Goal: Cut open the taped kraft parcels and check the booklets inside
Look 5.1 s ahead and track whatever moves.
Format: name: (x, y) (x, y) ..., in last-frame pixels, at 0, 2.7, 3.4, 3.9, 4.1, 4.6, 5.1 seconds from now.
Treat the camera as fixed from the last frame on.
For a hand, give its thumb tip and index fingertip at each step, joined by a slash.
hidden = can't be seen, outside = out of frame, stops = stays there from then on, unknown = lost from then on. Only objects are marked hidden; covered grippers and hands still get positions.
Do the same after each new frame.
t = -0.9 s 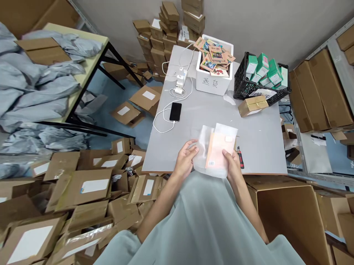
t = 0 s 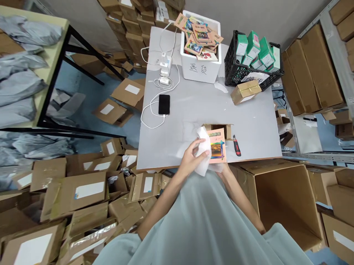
peach booklet with colorful cover: (216, 146) (226, 149) (225, 142) (211, 144) (208, 143) (207, 144) (208, 148)
white translucent wrapping sleeve: (203, 152) hidden (205, 132) stops
right hand: (209, 148)/(206, 147) (233, 146)/(233, 148) (234, 143)/(234, 141) (221, 144)/(221, 140) (220, 147)/(220, 142) (217, 148)/(216, 145) (219, 146)/(218, 142)

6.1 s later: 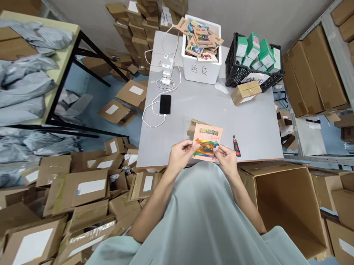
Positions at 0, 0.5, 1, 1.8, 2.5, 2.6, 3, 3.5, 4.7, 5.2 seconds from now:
peach booklet with colorful cover: (206, 142) (203, 136) (207, 136) (204, 145) (201, 138) (204, 138) (205, 145) (209, 146) (204, 144) (203, 140)
left hand: (201, 145)/(198, 147) (195, 141)/(194, 145) (203, 149)/(203, 141) (199, 144)/(199, 150) (196, 142)/(197, 145) (198, 145)/(201, 146) (198, 147)/(199, 140) (201, 149)/(199, 151) (197, 145)/(196, 149) (196, 144)/(197, 147)
right hand: (213, 148)/(210, 148) (215, 145)/(214, 138) (209, 141)/(207, 144) (207, 145)/(205, 148) (204, 147)/(202, 142) (198, 149)/(198, 143) (210, 145)/(205, 147) (213, 144)/(209, 149) (210, 144)/(210, 142) (213, 143)/(215, 135)

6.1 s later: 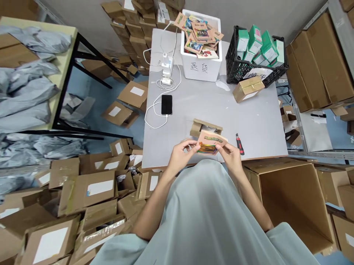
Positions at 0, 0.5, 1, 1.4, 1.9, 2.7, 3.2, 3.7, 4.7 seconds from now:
peach booklet with colorful cover: (211, 143) (208, 144) (217, 132) (208, 136) (207, 36) (201, 24) hidden hidden hidden
white translucent wrapping sleeve: (204, 129) (204, 129) (204, 129) (204, 129) (204, 129) (205, 129) (173, 129) outside hidden
small opened kraft box: (205, 129) (205, 129) (205, 129) (205, 129) (205, 129) (202, 129) (168, 128) outside hidden
left hand: (200, 145)/(200, 145) (197, 145)/(195, 146) (215, 142)/(217, 142) (202, 132)/(201, 132) (188, 40)/(187, 31) (187, 124)/(191, 127) (140, 136)/(150, 128) outside (207, 124)/(205, 121)
right hand: (216, 146)/(213, 143) (218, 148)/(216, 145) (212, 134)/(209, 131) (213, 139)/(212, 134) (214, 53)/(215, 53) (219, 131)/(213, 133) (197, 123)/(194, 121) (31, 212)/(60, 230) (250, 132)/(241, 129)

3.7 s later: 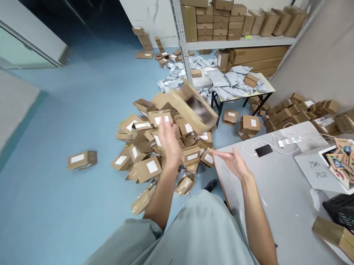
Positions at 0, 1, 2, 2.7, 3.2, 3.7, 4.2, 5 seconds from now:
left hand: (169, 125)/(169, 116) (299, 213)/(294, 205) outside outside outside unknown
right hand: (235, 146)/(216, 153) outside/(313, 264) outside outside unknown

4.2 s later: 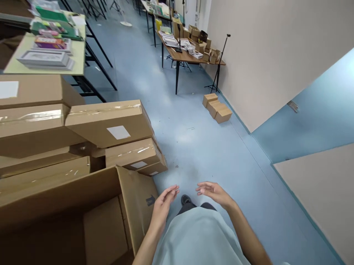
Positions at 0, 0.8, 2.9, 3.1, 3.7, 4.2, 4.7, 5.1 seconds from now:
taped kraft parcel with white label: (112, 123) (112, 123) (115, 146) (118, 144) (112, 138) (125, 119) (172, 155) (183, 198)
left hand: (175, 189)/(176, 187) (158, 119)/(159, 124) (112, 141)/(117, 149) (110, 144)/(113, 154) (107, 132)/(115, 143) (122, 106)/(129, 128) (181, 144)/(185, 160) (194, 191)/(197, 204)
right hand: (200, 190)/(196, 187) (176, 102)/(176, 111) unknown

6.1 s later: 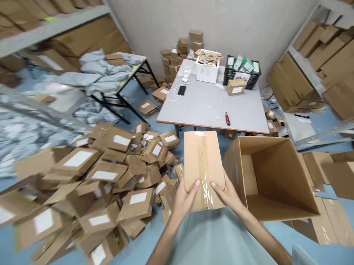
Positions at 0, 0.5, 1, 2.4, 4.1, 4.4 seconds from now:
taped kraft parcel with white label: (204, 170) (203, 125) (203, 101) hidden hidden (333, 144)
left hand: (198, 179)/(190, 167) (199, 125)/(194, 123) (201, 104)/(196, 102) (271, 245)/(277, 245) outside outside
right hand: (212, 182)/(217, 163) (208, 126)/(212, 122) (205, 104)/(212, 103) (275, 242)/(277, 242) outside outside

